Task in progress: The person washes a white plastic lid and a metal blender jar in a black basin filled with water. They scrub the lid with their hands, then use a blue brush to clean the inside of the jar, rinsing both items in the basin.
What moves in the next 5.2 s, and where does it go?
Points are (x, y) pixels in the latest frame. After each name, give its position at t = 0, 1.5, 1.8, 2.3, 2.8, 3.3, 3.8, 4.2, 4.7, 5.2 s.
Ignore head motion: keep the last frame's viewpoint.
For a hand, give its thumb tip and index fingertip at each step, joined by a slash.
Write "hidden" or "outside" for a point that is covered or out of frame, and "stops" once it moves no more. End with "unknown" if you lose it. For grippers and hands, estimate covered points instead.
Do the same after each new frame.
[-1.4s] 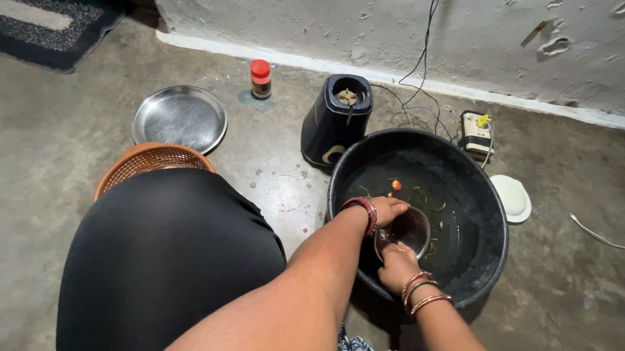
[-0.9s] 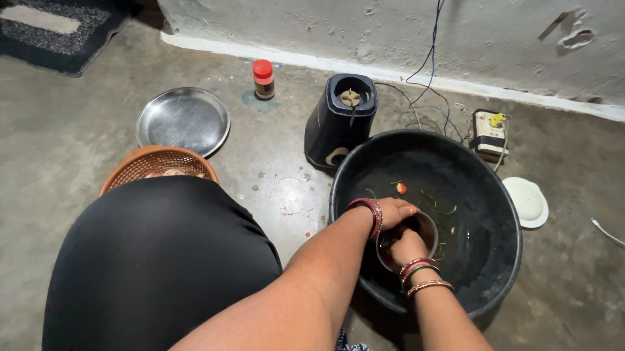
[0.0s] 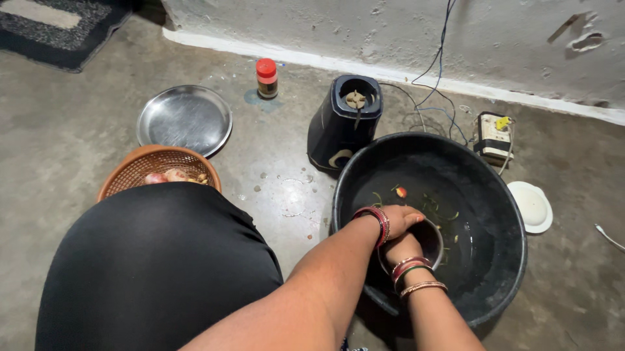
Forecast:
left hand: (418, 217)/(419, 217) (417, 221)/(418, 211) (412, 220)/(417, 213) (409, 203)/(412, 200) (410, 217)/(412, 207) (417, 216)/(418, 213) (409, 212)/(413, 210) (409, 212)/(412, 204) (412, 213)/(413, 204) (408, 209)/(413, 205)
right hand: (386, 236)/(388, 236) (381, 263)/(377, 247) (389, 273)/(381, 251) (375, 241)/(380, 225) (391, 257)/(390, 249) (396, 269)/(391, 247) (382, 260)/(380, 245) (381, 249)/(380, 242) (397, 261)/(393, 252) (382, 260)/(383, 252)

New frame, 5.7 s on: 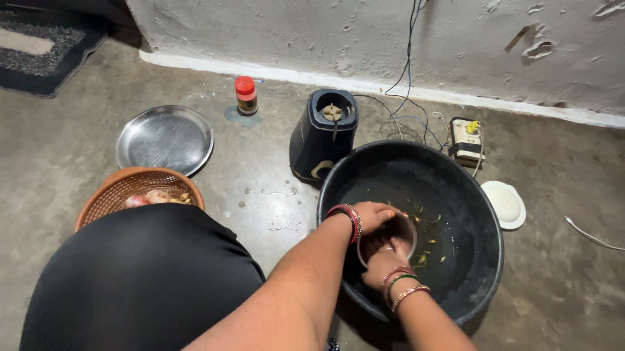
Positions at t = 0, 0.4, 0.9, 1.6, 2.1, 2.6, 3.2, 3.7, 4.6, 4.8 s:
stainless steel blender jar: (388, 240) (391, 237) (392, 231) (398, 233) (393, 240) (390, 243) (390, 240) (388, 242) (396, 238) (394, 240)
left hand: (393, 215)/(400, 213) (394, 209)/(397, 209) (386, 211)/(386, 201) (391, 211)/(391, 202) (390, 214)/(390, 208) (393, 217)/(395, 213) (394, 213)/(396, 211) (395, 215)/(398, 215) (394, 214)/(392, 206) (390, 214)/(385, 205)
right hand: (366, 271)/(371, 250) (351, 227)/(359, 211) (373, 253)/(372, 241) (375, 251)/(374, 244) (386, 267)/(378, 252) (378, 275)/(371, 260) (364, 265)/(367, 257) (352, 273)/(358, 248) (387, 270)/(381, 256) (367, 251)/(367, 246)

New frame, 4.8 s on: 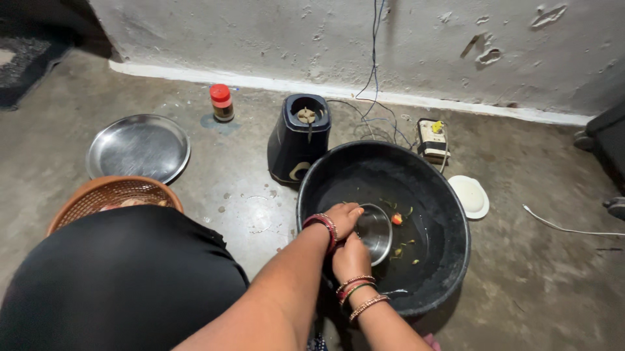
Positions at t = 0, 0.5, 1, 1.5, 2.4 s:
left hand: (362, 210)/(358, 202) (365, 216)/(362, 202) (369, 218)/(371, 210) (365, 220)/(359, 206) (357, 194)/(345, 194)
right hand: (342, 246)/(342, 242) (359, 259)/(353, 248) (363, 270)/(359, 261) (353, 265)/(345, 251) (360, 240)/(362, 236)

